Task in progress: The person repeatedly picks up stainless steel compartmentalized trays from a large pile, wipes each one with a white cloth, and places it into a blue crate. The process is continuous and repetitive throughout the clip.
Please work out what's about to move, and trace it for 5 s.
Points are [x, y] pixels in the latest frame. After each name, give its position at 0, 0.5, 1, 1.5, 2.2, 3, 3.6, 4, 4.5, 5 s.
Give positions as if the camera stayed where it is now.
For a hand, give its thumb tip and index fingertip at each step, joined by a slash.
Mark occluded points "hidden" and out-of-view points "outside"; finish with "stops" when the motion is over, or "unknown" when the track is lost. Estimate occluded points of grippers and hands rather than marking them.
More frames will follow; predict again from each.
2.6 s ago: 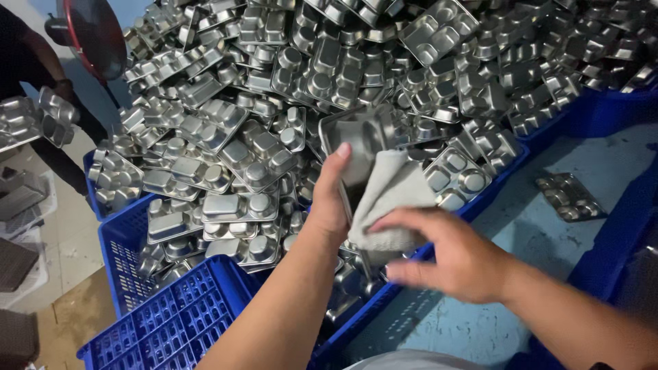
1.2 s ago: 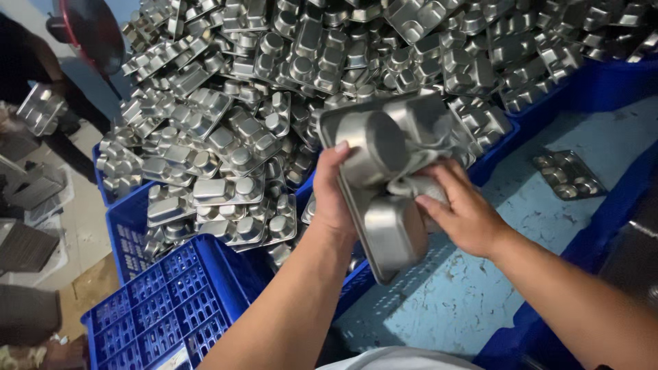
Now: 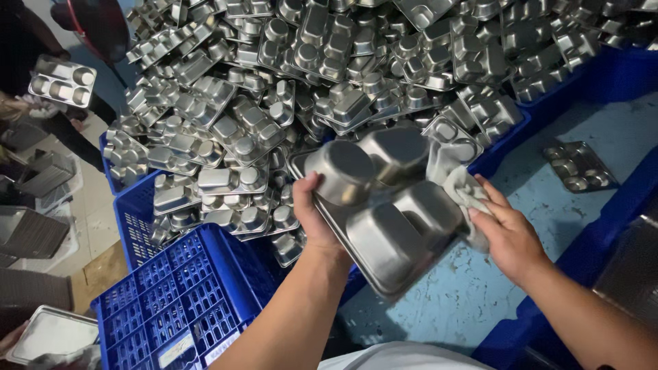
white cloth: [461, 187] [462, 139] [428, 152] [510, 172] [424, 236] [492, 225] [397, 155] [408, 182] [426, 182] [433, 170]
steel compartment tray: [378, 206] [427, 210] [411, 222] [426, 236] [391, 149] [432, 149] [391, 211] [386, 243] [387, 238] [392, 228]
left hand: [311, 175]/[345, 157] [428, 217]/[437, 173] [399, 180]/[431, 177] [419, 229]/[455, 199] [383, 148]/[395, 109] [359, 178]/[326, 135] [394, 175]/[393, 157] [366, 168]/[398, 167] [405, 186]/[393, 166] [387, 193]/[386, 153]
right hand: [474, 212]/[462, 198] [498, 145]/[451, 144] [457, 174]/[416, 174] [483, 149]/[467, 157] [431, 184]/[402, 195] [502, 182]/[500, 180] [395, 214]/[395, 192] [374, 197]/[368, 182] [443, 149]/[405, 160] [410, 201]/[416, 193]

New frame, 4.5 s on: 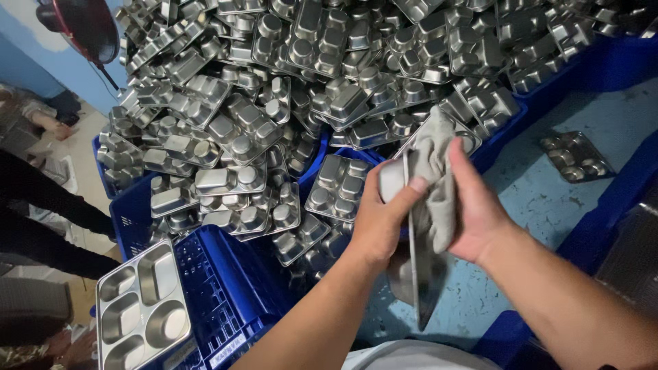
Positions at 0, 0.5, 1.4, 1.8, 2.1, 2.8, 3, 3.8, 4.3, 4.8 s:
white cloth: [435, 177] [439, 165] [453, 165] [441, 191] [432, 215] [298, 183] [221, 209] [251, 258] [280, 279] [389, 226]
steel compartment tray: [413, 231] [421, 221] [407, 217] [399, 199] [394, 196] [253, 224] [183, 251] [169, 291] stops
left hand: [414, 181]/[400, 161] [397, 189]/[393, 149] [345, 171]/[359, 142] [348, 171]/[355, 140] [347, 167]/[355, 135] [225, 240]/[221, 237] [180, 279]/[172, 276] [200, 286]/[177, 283] [274, 259]/[295, 248] [344, 210]/[356, 207]
right hand: [452, 144]/[413, 155] [417, 196]/[421, 189] [427, 173]/[441, 170] [442, 206]/[441, 196] [427, 198]/[413, 210] [318, 196]/[308, 191] [248, 221]/[227, 206] [259, 244]/[252, 241] [344, 249]/[364, 242] [405, 203]/[389, 207]

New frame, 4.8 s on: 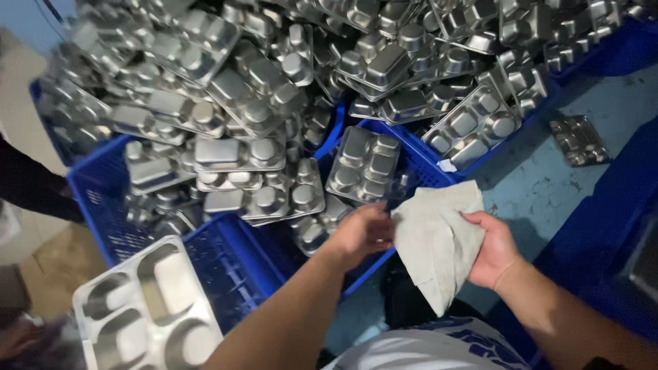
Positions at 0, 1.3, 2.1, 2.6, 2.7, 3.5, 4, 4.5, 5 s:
white cloth: [440, 238] [450, 180] [423, 174] [548, 212] [554, 210] outside outside outside [464, 344]
steel compartment tray: [364, 164] [366, 153] [374, 98] [439, 151] [471, 161] [563, 232] [449, 178] [501, 146] [402, 149]
left hand: [380, 214]/[387, 206] [363, 157]/[359, 149] [344, 46]/[380, 51] [445, 83]/[495, 88] [454, 101]/[491, 99] outside unknown
right hand: [466, 214]/[437, 213] [468, 166]/[445, 171] [404, 200]/[400, 142] [529, 250]/[549, 183] [529, 252]/[561, 186] outside outside/[582, 155] outside/[596, 200] [512, 237]/[490, 237]

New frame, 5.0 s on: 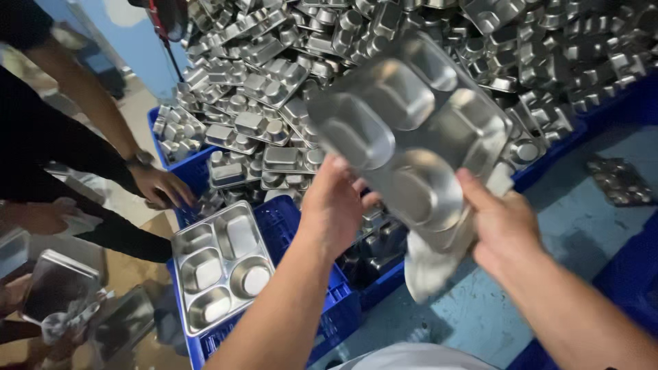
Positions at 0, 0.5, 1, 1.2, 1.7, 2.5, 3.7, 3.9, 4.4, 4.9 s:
white cloth: [447, 252] [441, 265] [394, 257] [416, 211] [411, 140] [376, 175] [393, 115] [408, 150] [379, 226] [313, 271]
steel compartment tray: [411, 139] [318, 170] [285, 178] [293, 179] [292, 182] [325, 191] [345, 75] [340, 77] [315, 142] [219, 247]
left hand: [339, 158]/[356, 139] [254, 197]/[263, 171] [244, 199]/[274, 185] [246, 197]/[271, 181] [238, 192]/[268, 176] [289, 173]/[307, 148] [290, 95]/[315, 92] [279, 93]/[301, 91] [288, 174]/[301, 172] [229, 313]/[189, 299]
right hand: [469, 172]/[463, 182] [405, 199]/[426, 195] [367, 205]/[362, 194] [385, 190]/[376, 181] [399, 124]/[416, 54] [384, 221]/[377, 171] [390, 130]/[389, 124] [411, 123]/[395, 124] [367, 204]/[367, 208] [291, 274]/[299, 261]

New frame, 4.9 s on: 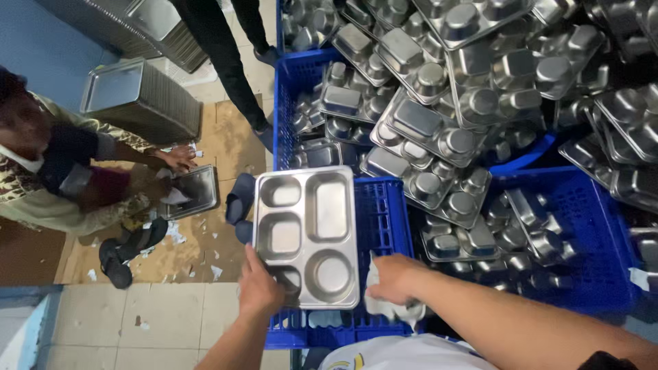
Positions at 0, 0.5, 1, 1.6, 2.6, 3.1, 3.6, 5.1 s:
white cloth: [394, 301] [345, 238] [389, 276] [522, 277] outside outside outside outside
left hand: [279, 283]/[245, 245] [319, 271]/[304, 235] [337, 258]/[306, 228] [545, 274]/[551, 245] outside outside outside outside
right hand: [367, 291]/[379, 272] [372, 277]/[342, 255] [415, 281]/[406, 265] [637, 315]/[598, 281] outside outside outside outside

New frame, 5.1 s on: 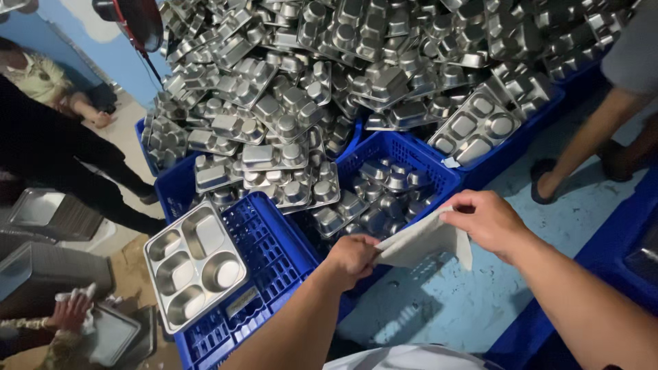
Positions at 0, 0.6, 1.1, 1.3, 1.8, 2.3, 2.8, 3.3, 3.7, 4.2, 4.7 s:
white cloth: [427, 238] [391, 251] [343, 250] [345, 251] [345, 256] [345, 239] [336, 251] [341, 238] [354, 237] [350, 261] [367, 238]
left hand: [375, 252]/[381, 248] [382, 259]/[381, 248] [354, 250]/[380, 234] [338, 225]/[343, 194] [341, 233]/[345, 229] [344, 222]/[356, 218] [326, 223]/[323, 225] [353, 246]/[347, 239] [337, 220]/[333, 196] [337, 244]/[347, 229] [380, 263]/[394, 251]
right hand: [444, 216]/[441, 213] [412, 214]/[409, 200] [366, 209]/[351, 232] [351, 229]/[349, 237] [362, 238]/[387, 224] [365, 216]/[356, 222] [353, 244]/[364, 230] [372, 206]/[360, 219] [361, 242]/[354, 238] [360, 254]/[359, 251] [386, 219]/[368, 236]

